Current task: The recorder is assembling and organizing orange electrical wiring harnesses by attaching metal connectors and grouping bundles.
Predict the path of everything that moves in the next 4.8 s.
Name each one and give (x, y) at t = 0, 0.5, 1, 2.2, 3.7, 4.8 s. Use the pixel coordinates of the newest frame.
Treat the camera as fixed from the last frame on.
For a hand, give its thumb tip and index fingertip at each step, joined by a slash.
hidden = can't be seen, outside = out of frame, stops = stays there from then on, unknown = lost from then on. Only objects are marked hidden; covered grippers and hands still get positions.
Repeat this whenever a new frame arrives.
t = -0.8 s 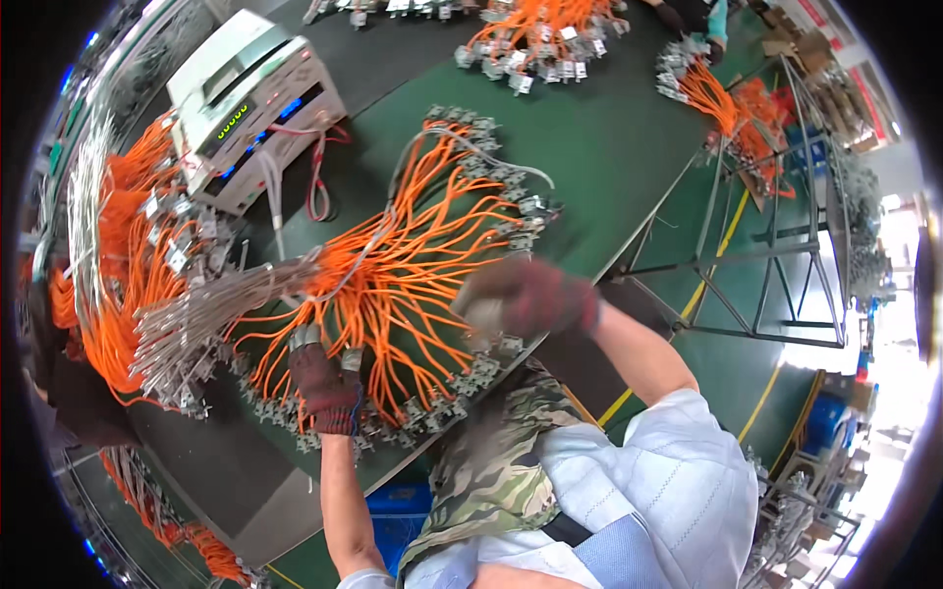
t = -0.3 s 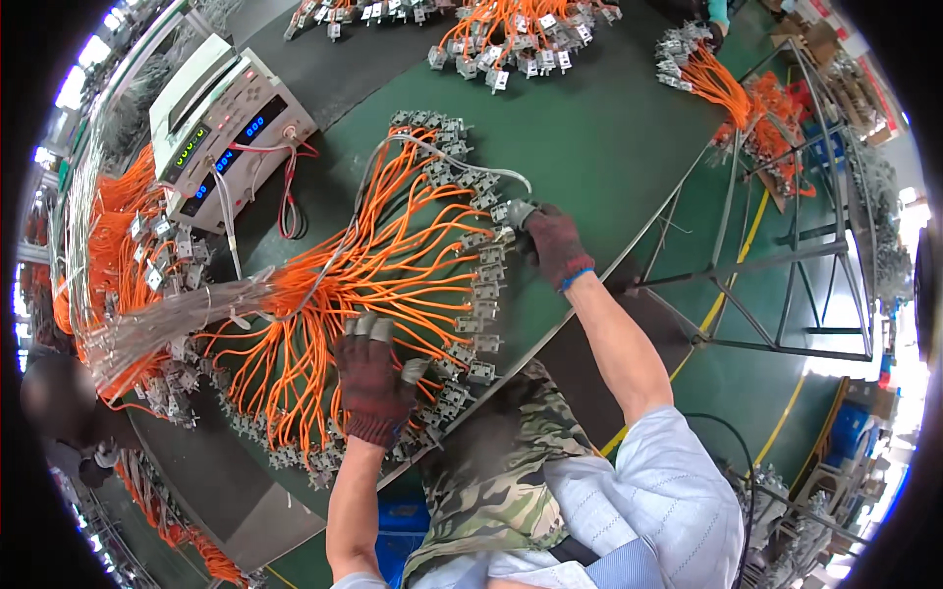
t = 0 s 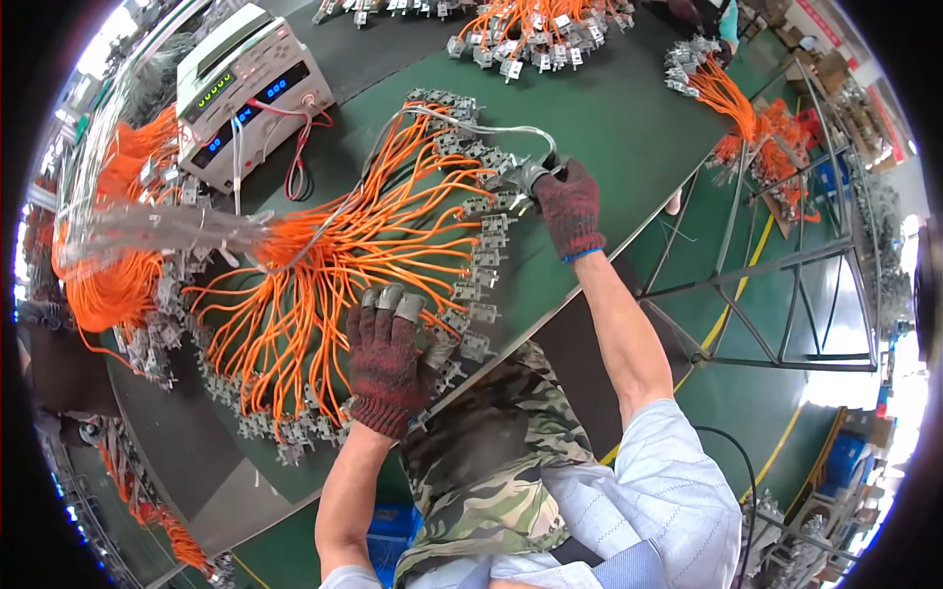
grey test cable with plug: (486, 130) (379, 277) (432, 236) (438, 184) (442, 185) (439, 199)
left hand: (439, 339)/(413, 297) (471, 347)/(457, 317) (486, 313)/(477, 288) (447, 248)/(442, 239) stops
right hand: (531, 172)/(548, 175) (460, 350)/(453, 280) (526, 279)/(524, 254) (497, 210)/(495, 192) (509, 253)/(510, 236) (495, 270)/(497, 251)

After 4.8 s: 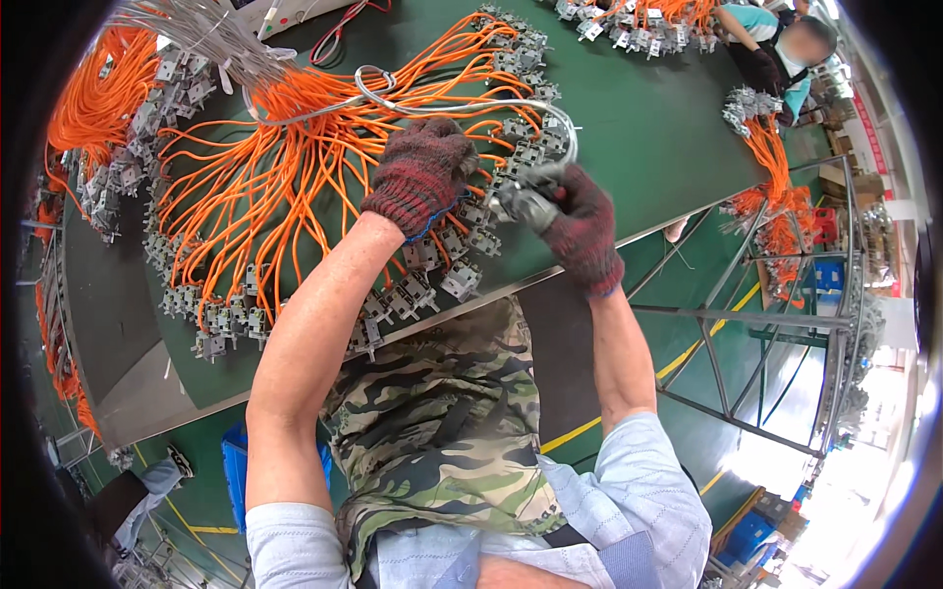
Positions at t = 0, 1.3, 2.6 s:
grey test cable with plug: (479, 106) (479, 120) (450, 108)
left hand: (464, 164)/(461, 151) (444, 296)/(412, 232) (431, 267)/(411, 224)
right hand: (513, 201)/(522, 183) (503, 229)/(518, 206) (494, 247)/(509, 217)

